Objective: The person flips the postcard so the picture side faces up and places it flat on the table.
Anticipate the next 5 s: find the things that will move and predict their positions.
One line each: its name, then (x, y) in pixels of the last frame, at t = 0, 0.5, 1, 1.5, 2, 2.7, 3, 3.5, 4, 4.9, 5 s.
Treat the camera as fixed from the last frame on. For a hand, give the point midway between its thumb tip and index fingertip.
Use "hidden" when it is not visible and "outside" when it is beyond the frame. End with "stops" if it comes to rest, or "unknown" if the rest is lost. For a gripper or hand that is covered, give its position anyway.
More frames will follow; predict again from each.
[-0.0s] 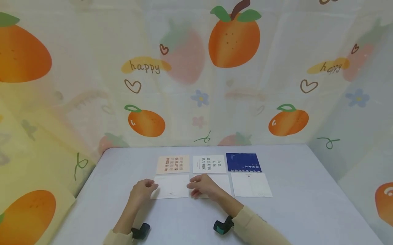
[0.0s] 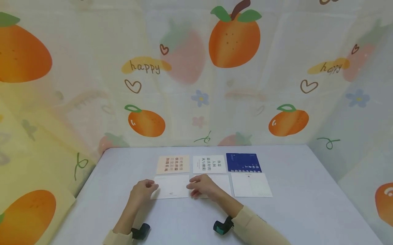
peach postcard with red text and white back: (171, 186) (171, 186) (170, 186) (170, 185) (171, 186) (169, 182) (171, 181) (172, 178) (173, 176) stops
left hand: (152, 184) (151, 183) (149, 184) (149, 185) (150, 186) (147, 181) (147, 179) (148, 178) (149, 176) stops
right hand: (184, 184) (183, 185) (184, 186) (185, 187) (186, 187) (185, 182) (186, 179) (188, 176) stops

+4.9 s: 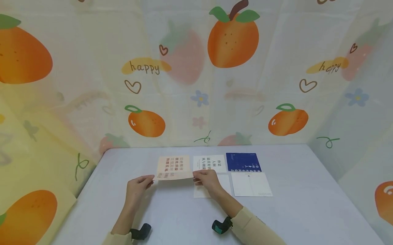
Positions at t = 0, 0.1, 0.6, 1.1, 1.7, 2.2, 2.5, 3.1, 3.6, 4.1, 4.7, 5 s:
peach postcard with red text and white back: (174, 175) (174, 176) (174, 180) (171, 184) stops
left hand: (151, 176) (151, 176) (151, 181) (149, 186) (146, 187) (161, 180) (179, 178) (193, 181) (194, 183) (194, 181) (192, 181) (190, 181)
right hand: (190, 173) (190, 174) (190, 178) (186, 185) (188, 185) (203, 177) (217, 176) (224, 179) stops

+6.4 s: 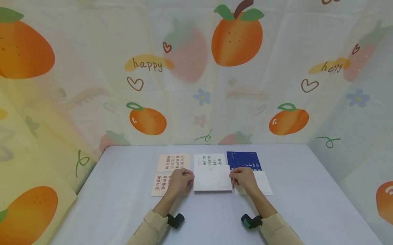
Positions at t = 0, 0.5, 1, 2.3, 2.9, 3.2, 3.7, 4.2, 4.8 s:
left hand: (190, 176) (191, 173) (191, 172) (188, 175) (190, 182) (190, 183) (190, 183) (192, 179) (219, 184)
right hand: (226, 174) (227, 170) (228, 169) (226, 173) (226, 179) (225, 180) (225, 181) (238, 179) (256, 176)

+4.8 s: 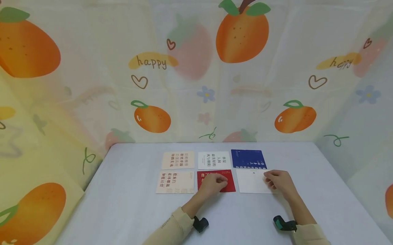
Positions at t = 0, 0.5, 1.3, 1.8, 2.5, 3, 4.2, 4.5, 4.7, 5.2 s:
blue postcard with large white characters and white back: (255, 181) (255, 181) (256, 182) (255, 181) (254, 181) (254, 180) (256, 170) stops
left hand: (223, 182) (238, 182) (236, 181) (233, 177) (232, 181) (232, 179) (232, 170) stops
right hand: (261, 175) (269, 177) (268, 179) (267, 180) (268, 181) (269, 180) (272, 168) stops

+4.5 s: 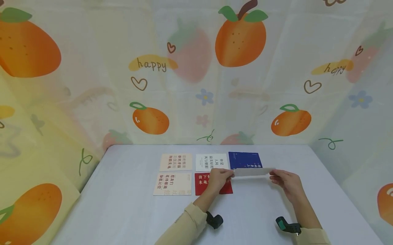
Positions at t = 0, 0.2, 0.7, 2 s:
blue postcard with large white characters and white back: (252, 172) (252, 173) (251, 174) (251, 181)
right hand: (268, 169) (266, 169) (266, 171) (266, 180)

